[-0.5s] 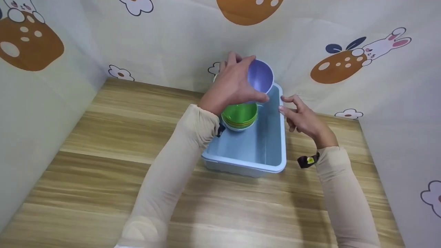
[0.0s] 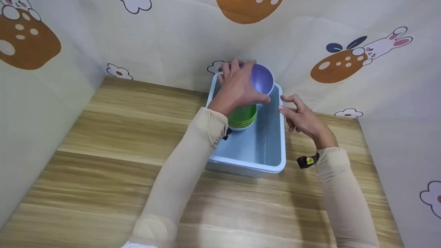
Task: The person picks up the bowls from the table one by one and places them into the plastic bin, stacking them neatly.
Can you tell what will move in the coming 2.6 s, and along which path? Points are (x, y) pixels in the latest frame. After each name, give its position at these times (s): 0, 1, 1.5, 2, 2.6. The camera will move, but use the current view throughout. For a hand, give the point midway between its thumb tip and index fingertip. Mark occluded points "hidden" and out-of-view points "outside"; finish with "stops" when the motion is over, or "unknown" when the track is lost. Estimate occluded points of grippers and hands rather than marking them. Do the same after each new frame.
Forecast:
purple bowl: (257, 80) (247, 94) (245, 99) (243, 102) (242, 106)
left hand: (260, 81) (249, 96) (248, 100) (247, 105) (254, 95)

